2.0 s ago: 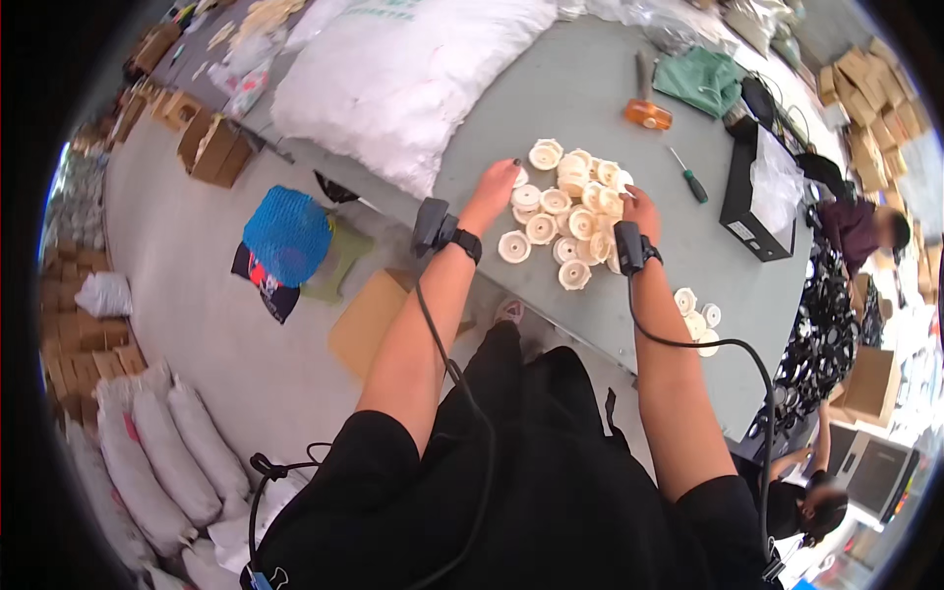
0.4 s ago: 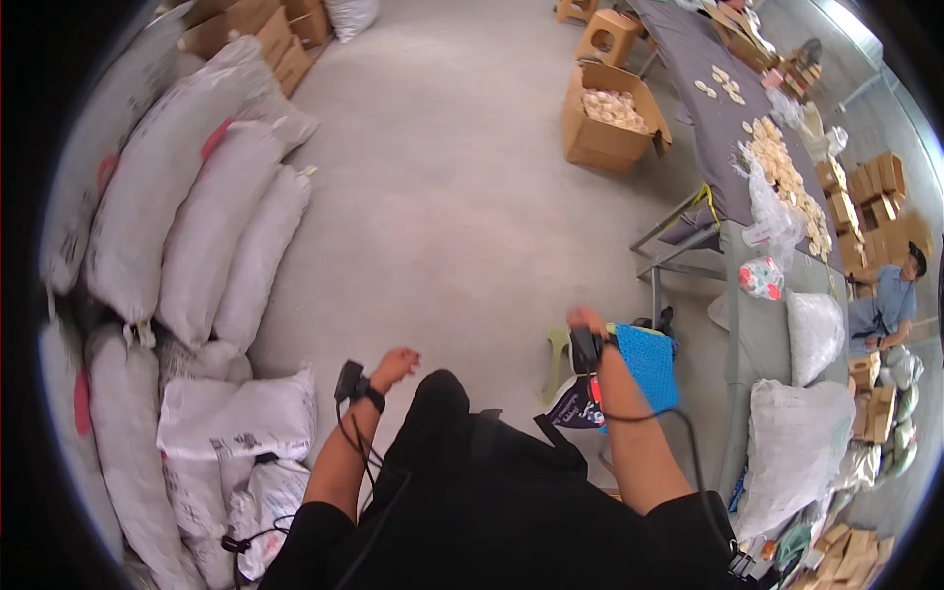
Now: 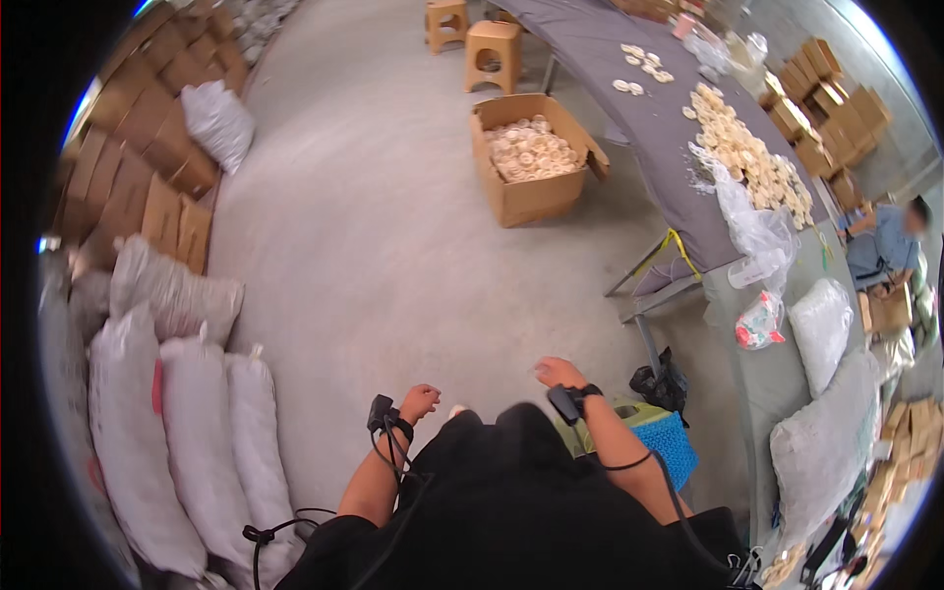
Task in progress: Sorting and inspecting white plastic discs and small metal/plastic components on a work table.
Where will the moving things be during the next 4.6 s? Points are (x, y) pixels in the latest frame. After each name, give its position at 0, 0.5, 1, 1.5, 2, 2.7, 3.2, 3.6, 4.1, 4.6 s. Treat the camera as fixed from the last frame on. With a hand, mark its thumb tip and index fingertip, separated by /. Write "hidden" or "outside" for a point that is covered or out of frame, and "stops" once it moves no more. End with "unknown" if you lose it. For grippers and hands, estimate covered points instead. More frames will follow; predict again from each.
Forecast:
bunch of white plastic discs: (628, 87) (628, 87) (631, 85) (630, 87) (633, 62) (639, 69) (651, 74) (638, 71) (645, 64) (632, 66)
left hand: (436, 395)/(440, 397) (518, 228)/(516, 233) (630, 97)/(626, 85) (626, 93)/(625, 86) (631, 65)/(627, 66) (637, 68)/(640, 74) (641, 72)/(648, 79) (638, 68)/(640, 76) (639, 64)/(643, 71) (635, 65)/(632, 68)
right hand: (538, 379)/(535, 371) (653, 193)/(653, 194) (683, 126)/(692, 120) (695, 128)/(695, 136) (647, 85)/(659, 76) (653, 69)/(663, 64) (650, 80)/(653, 70) (660, 68)/(665, 68) (661, 63)/(656, 68) (658, 70)/(666, 67)

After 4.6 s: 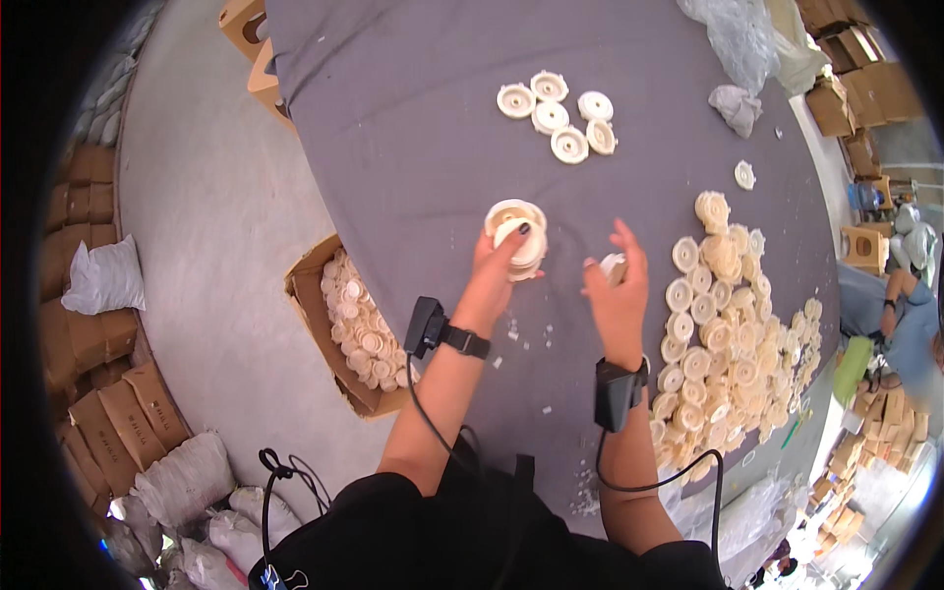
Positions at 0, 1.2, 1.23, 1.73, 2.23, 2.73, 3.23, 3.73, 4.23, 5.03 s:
bunch of white plastic discs: (516, 237) (538, 176) (533, 184) (524, 215) (544, 229) (556, 222) (559, 238) (507, 121) (545, 171) outside
left hand: (525, 232)/(522, 218) (545, 188)/(526, 151) (541, 195)/(524, 159) (529, 211)/(522, 189) (546, 226)/(541, 204) (564, 221)/(550, 192) (561, 237)/(547, 203) (507, 113)/(502, 100) (543, 169)/(534, 148) outside
right hand: (591, 267)/(622, 226) (581, 223)/(587, 194) (582, 228)/(589, 198) (575, 240)/(573, 207) (575, 252)/(583, 227) (581, 249)/(577, 180) (580, 256)/(584, 198) (604, 132)/(614, 107) (576, 174)/(583, 143) outside

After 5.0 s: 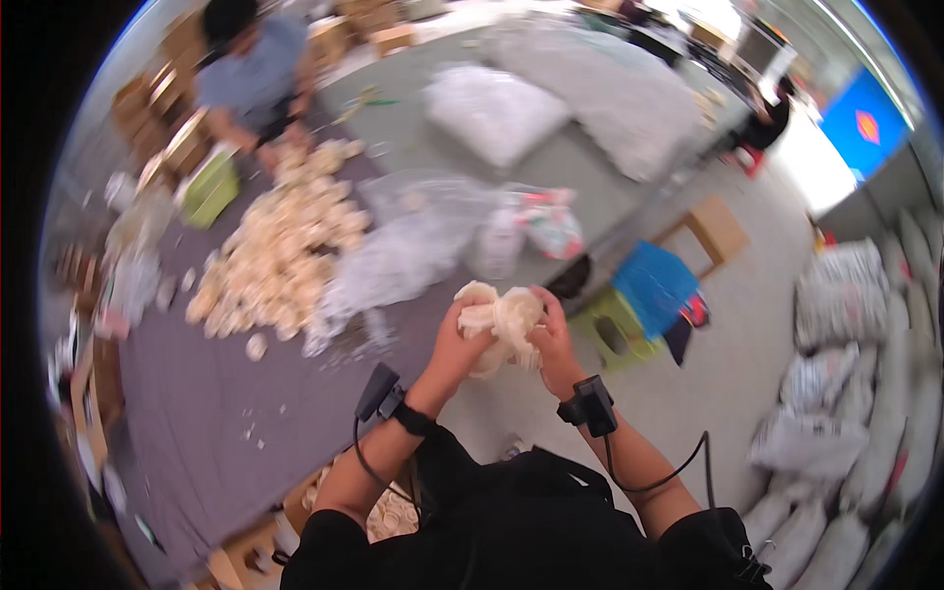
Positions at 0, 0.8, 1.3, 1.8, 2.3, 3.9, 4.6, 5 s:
bunch of white plastic discs: (500, 326) (812, 348) (818, 253) (787, 170) (711, 109) (684, 102) (684, 102) hidden
left hand: (496, 334)/(483, 304) (816, 343)/(812, 334) (821, 251)/(815, 243) (788, 166)/(782, 161) (716, 98)/(709, 101) (711, 132)/(705, 130) (813, 335)/(810, 339) (767, 399)/(761, 402)
right hand: (527, 333)/(531, 292) (825, 353)/(823, 350) (832, 255)/(825, 249) (798, 167)/(790, 161) (718, 101)/(708, 100) (708, 120)/(701, 99) (758, 265)/(752, 266) (673, 301)/(669, 301)

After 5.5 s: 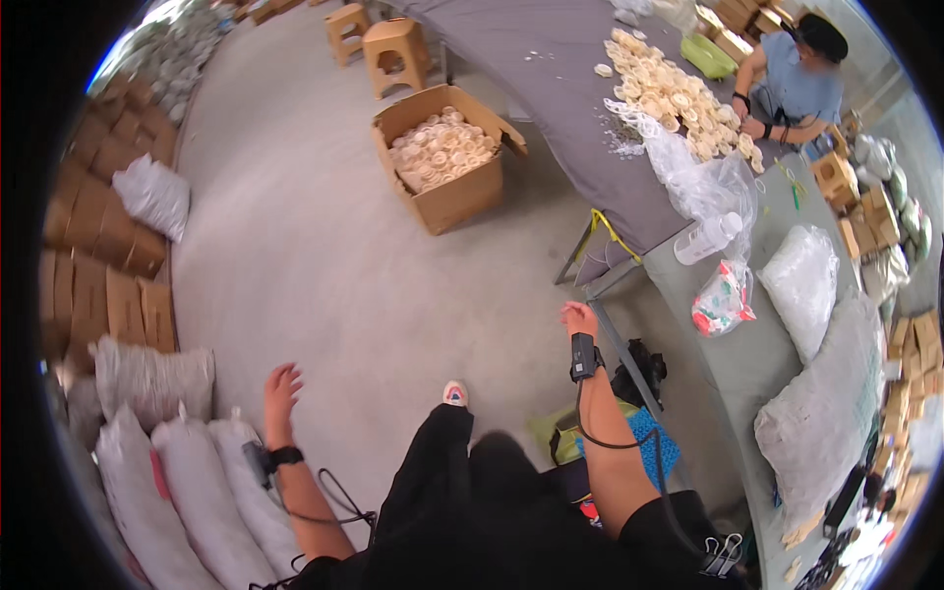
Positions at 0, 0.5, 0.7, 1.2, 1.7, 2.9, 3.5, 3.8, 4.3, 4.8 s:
bunch of white plastic rings: (628, 114) (628, 114) (628, 114) (628, 114) (628, 114) (624, 131) (624, 131) (641, 130) (644, 132) (653, 114)
left hand: (290, 375)/(295, 368) (530, 138)/(534, 138) (524, 113)/(529, 116) (616, 114)/(616, 122) (761, 218)/(762, 226) (604, 120)/(607, 114) (605, 113)/(605, 112) (604, 110)/(605, 102) (615, 105)/(618, 99) (649, 108)/(652, 114)
right hand: (567, 307)/(565, 304) (631, 143)/(646, 146) (630, 122)/(638, 126) (632, 303)/(635, 315) (715, 315)/(727, 328) (629, 137)/(647, 135) (650, 150)/(655, 158) (651, 144)/(689, 148) (669, 150)/(676, 158) (662, 110)/(664, 115)

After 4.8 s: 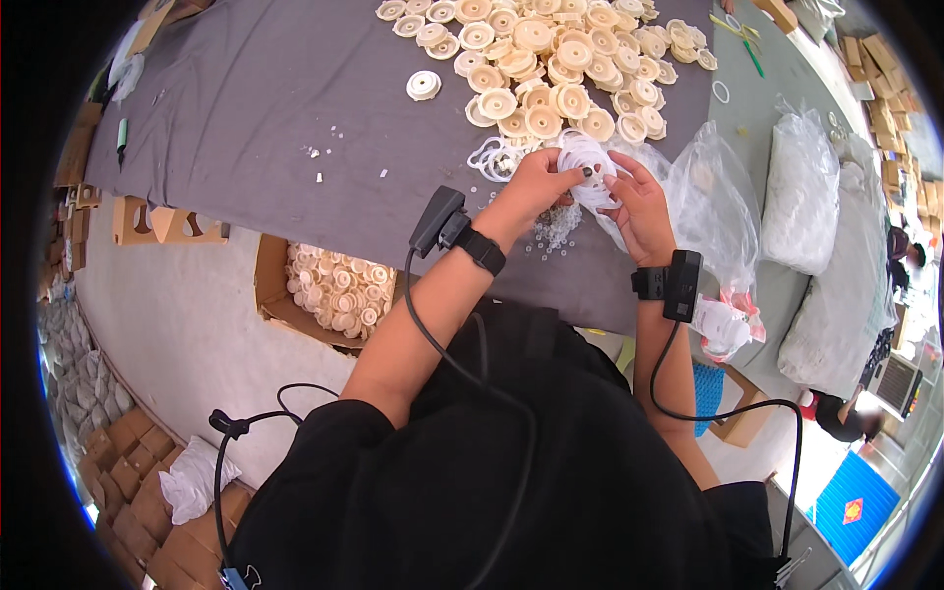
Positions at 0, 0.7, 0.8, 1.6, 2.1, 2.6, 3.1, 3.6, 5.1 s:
bunch of white plastic rings: (587, 167) (536, 162) (532, 164) (526, 173) (478, 186) (470, 157) (455, 164) (454, 160) (495, 170)
left hand: (582, 174)/(585, 165) (537, 159)/(543, 146) (535, 158)/(538, 145) (526, 174)/(535, 171) (480, 189)/(493, 176) (481, 166)/(483, 156) (469, 173)/(472, 165) (479, 167)/(473, 158) (479, 157)/(490, 150)
right hand: (609, 179)/(606, 159) (595, 197)/(589, 179) (605, 189)/(601, 172) (585, 150)/(588, 142) (652, 138)/(660, 138) (596, 153)/(603, 153) (593, 148)/(598, 143) (561, 172)/(570, 167) (502, 165)/(505, 149)

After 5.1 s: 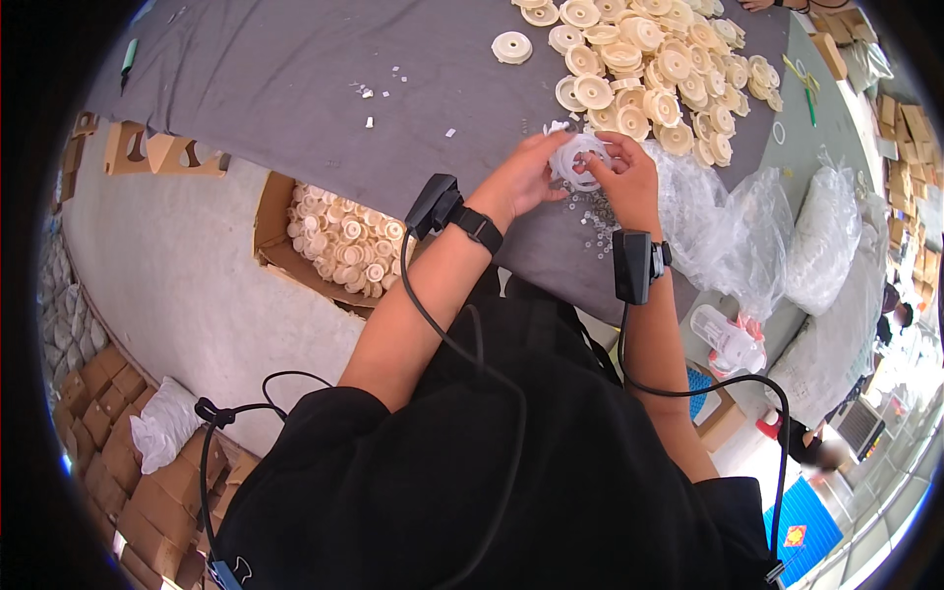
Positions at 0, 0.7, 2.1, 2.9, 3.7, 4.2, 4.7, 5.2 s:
bunch of white plastic rings: (578, 161) (531, 138) (528, 162) (566, 162) (540, 167) (486, 180) (614, 242) (695, 407)
left hand: (571, 145)/(578, 139) (536, 142)/(535, 127) (526, 161)/(533, 152) (574, 169)/(577, 159) (548, 173)/(548, 159) (496, 192)/(498, 177) (607, 271)/(624, 259) (682, 416)/(693, 398)
right hand: (593, 160)/(596, 143) (609, 159)/(631, 140) (652, 163)/(650, 157) (616, 180)/(626, 138) (578, 188)/(597, 154) (506, 198)/(505, 146) (603, 267)/(611, 211) (692, 417)/(701, 404)

